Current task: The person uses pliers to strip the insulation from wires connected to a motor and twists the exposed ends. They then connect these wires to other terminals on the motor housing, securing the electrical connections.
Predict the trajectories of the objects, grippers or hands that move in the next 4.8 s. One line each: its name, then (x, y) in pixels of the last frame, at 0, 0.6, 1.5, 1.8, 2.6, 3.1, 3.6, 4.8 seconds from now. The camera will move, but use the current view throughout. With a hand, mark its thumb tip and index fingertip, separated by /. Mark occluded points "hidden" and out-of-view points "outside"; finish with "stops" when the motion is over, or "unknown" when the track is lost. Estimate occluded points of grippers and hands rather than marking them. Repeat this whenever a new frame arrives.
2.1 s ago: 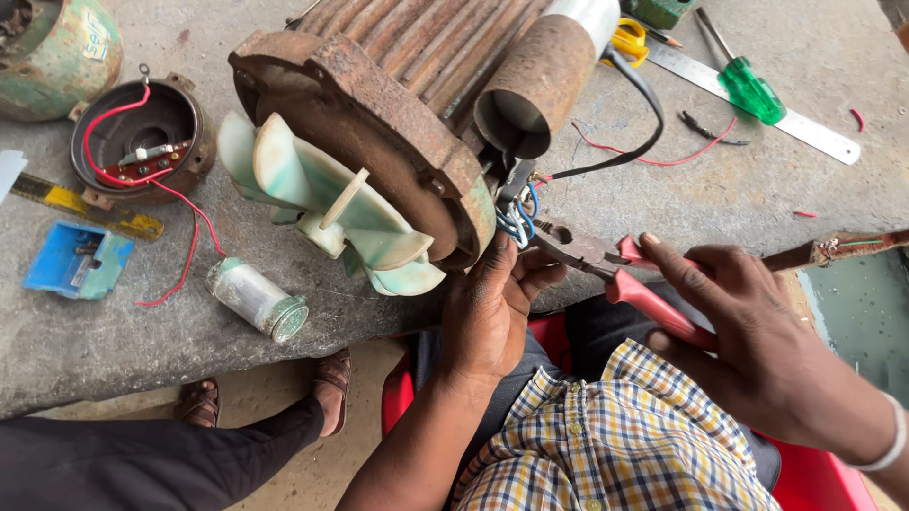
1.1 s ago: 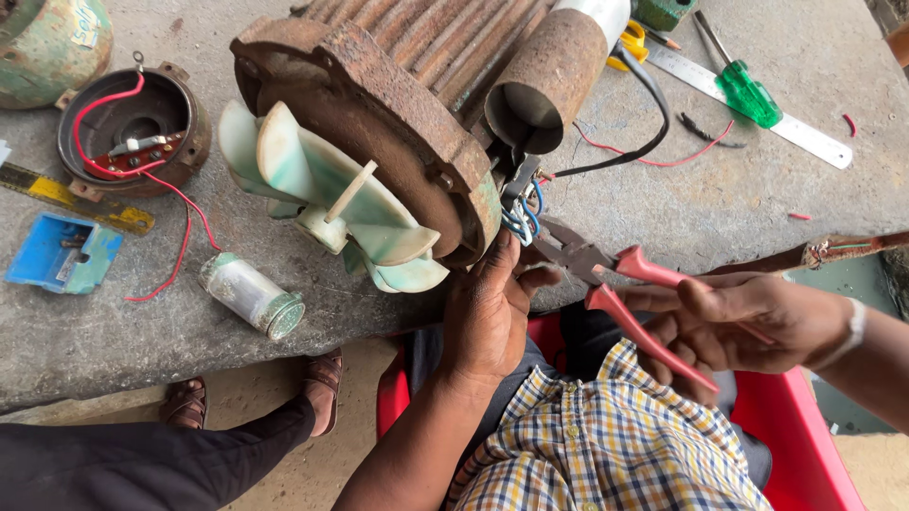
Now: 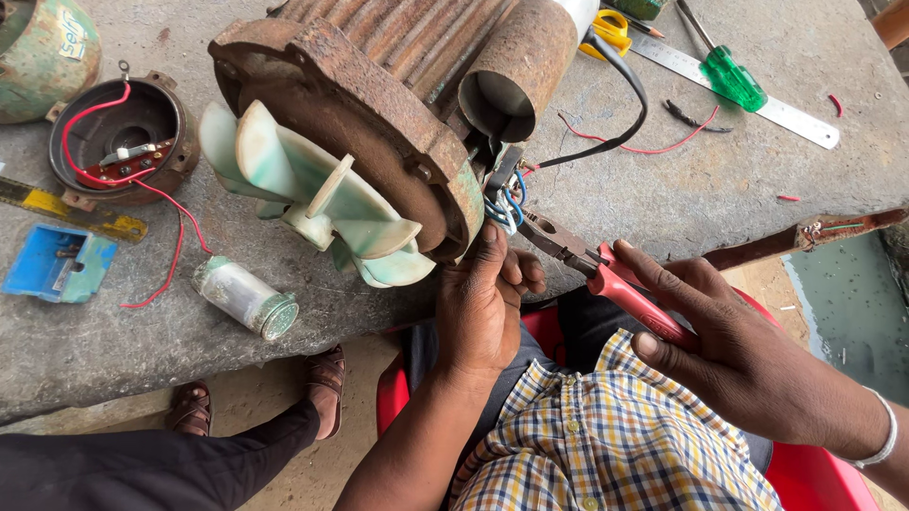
red-handled pliers: (602, 271) (606, 266) (605, 272) (607, 256) (611, 250) (611, 247) (625, 256) (613, 321)
left hand: (489, 228)/(504, 248) (492, 226)/(510, 239) (496, 234)/(509, 253) (489, 228)/(502, 258) (488, 219)/(510, 240) (489, 217)/(499, 257) (492, 222)/(499, 255) (533, 349)/(514, 326)
right hand: (636, 342)/(624, 252) (624, 343)/(617, 239) (663, 298)/(602, 303) (635, 326)/(624, 236) (633, 321)/(620, 212) (630, 315)/(617, 209) (658, 318)/(638, 273) (665, 369)/(621, 332)

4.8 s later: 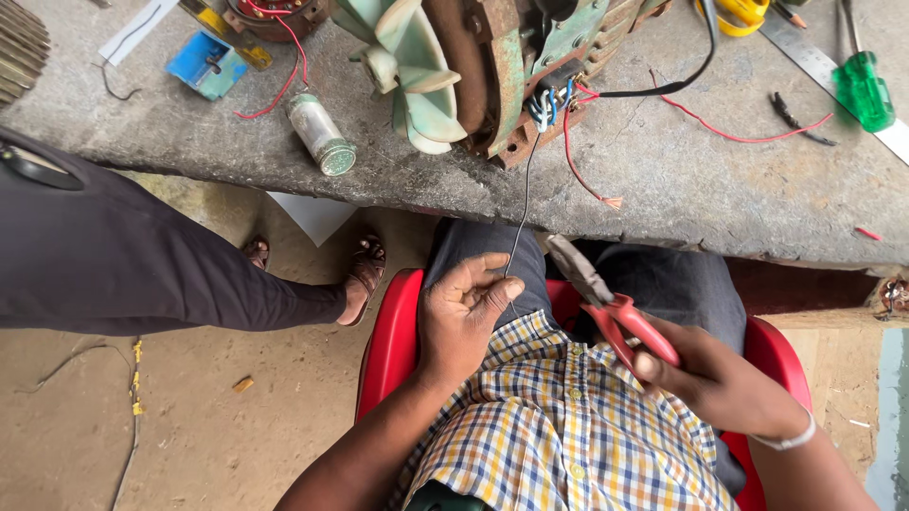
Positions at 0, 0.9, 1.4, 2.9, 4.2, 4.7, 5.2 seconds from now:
red-handled pliers: (611, 308) (559, 310) (582, 343) (639, 257) (661, 244) (740, 176) (738, 167)
thin black motor lead wire: (527, 192) hidden hidden (599, 181) (565, 200) (531, 167) (533, 185)
left hand: (514, 286)/(508, 263) (458, 257)/(461, 249) (763, 196)/(778, 174) (606, 205)/(613, 176) (603, 202)/(547, 213) (543, 233)/(575, 207) (557, 239)/(570, 223)
right hand: (639, 367)/(617, 325) (565, 352)/(566, 328) (573, 351)/(573, 336) (621, 306)/(621, 259) (651, 279)/(636, 241) (693, 239)/(731, 179) (583, 252)/(594, 247)

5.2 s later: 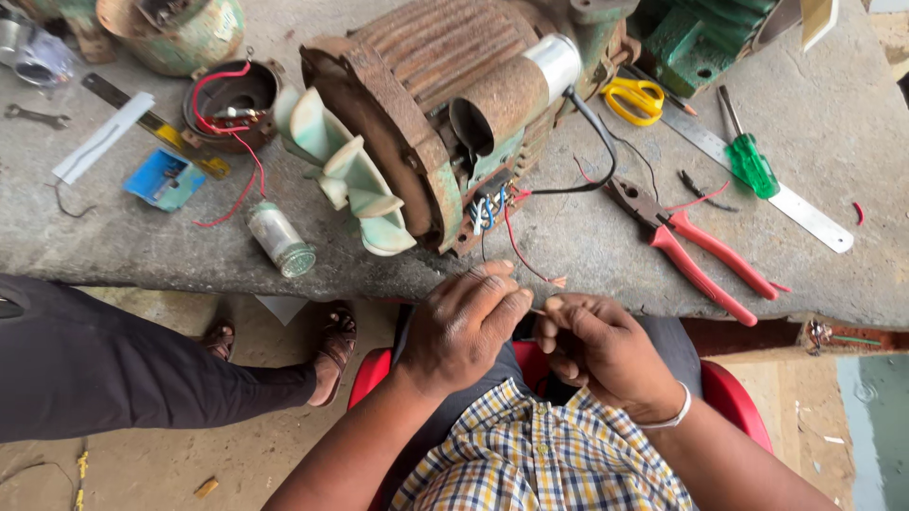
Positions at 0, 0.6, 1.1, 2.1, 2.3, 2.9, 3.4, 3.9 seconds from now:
thin black motor lead wire: (486, 263) (540, 313) (537, 308) (495, 279) stops
left hand: (514, 305)/(523, 290) (540, 293)/(553, 266) (539, 295)/(551, 267) (466, 250)/(476, 214) (473, 235)/(493, 199) (494, 200)/(498, 185) (496, 221)/(495, 195) (422, 299)/(426, 284)
right hand: (541, 313)/(551, 306) (577, 286)/(567, 306) (559, 296)/(570, 281) (568, 344)/(565, 351) (559, 352)/(564, 356) (552, 368)/(549, 356) (551, 373)/(542, 358) (579, 254)/(586, 226)

